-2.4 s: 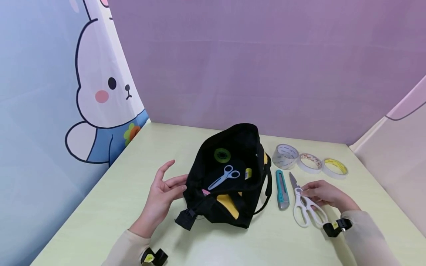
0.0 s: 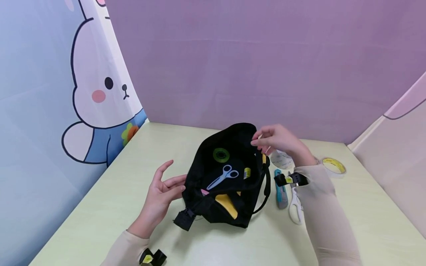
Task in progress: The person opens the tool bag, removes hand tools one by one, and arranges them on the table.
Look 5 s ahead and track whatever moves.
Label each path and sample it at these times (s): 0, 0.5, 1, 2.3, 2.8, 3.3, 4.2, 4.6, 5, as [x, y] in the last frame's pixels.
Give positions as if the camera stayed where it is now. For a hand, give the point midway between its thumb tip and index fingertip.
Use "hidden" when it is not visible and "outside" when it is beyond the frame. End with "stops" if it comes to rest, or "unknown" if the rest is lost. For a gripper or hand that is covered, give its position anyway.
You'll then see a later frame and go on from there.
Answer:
small light blue scissors: [222, 177] [222, 177] [222, 177] [215, 182] [222, 175] [227, 172] [229, 157] [233, 151] [244, 147]
right hand: [252, 142] [225, 140] [211, 159] [214, 183] [215, 176] [219, 168] [225, 151] [229, 144] [243, 139]

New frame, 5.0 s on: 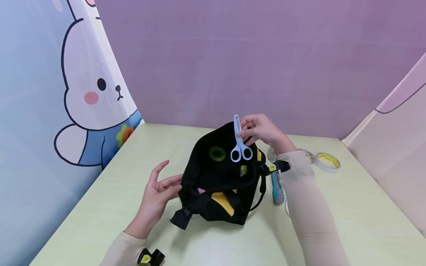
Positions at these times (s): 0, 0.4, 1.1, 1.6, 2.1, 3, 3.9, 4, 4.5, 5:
small light blue scissors: [240, 140] [253, 137] [282, 153] [297, 170] [309, 182] [307, 191] stops
right hand: [238, 134] [253, 131] [284, 147] [300, 162] [308, 172] [306, 185] [300, 161] [295, 155] [264, 132] [230, 128]

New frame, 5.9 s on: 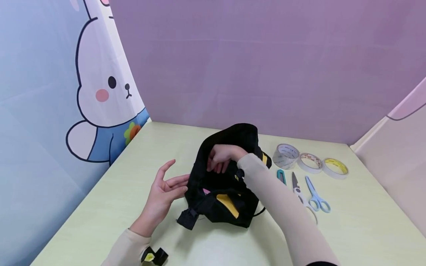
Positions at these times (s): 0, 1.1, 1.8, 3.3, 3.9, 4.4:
pink utility knife: [206, 191] [206, 191] hidden [224, 168] [231, 154] hidden
right hand: [208, 169] [226, 188] [217, 189] [219, 166] [227, 148] unknown

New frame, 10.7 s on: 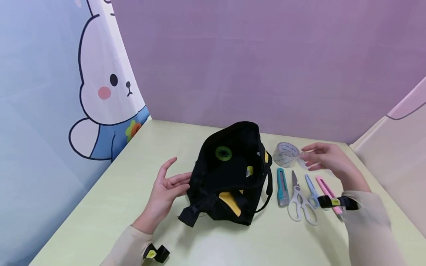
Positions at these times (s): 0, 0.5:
right hand: [300, 155] [261, 130]

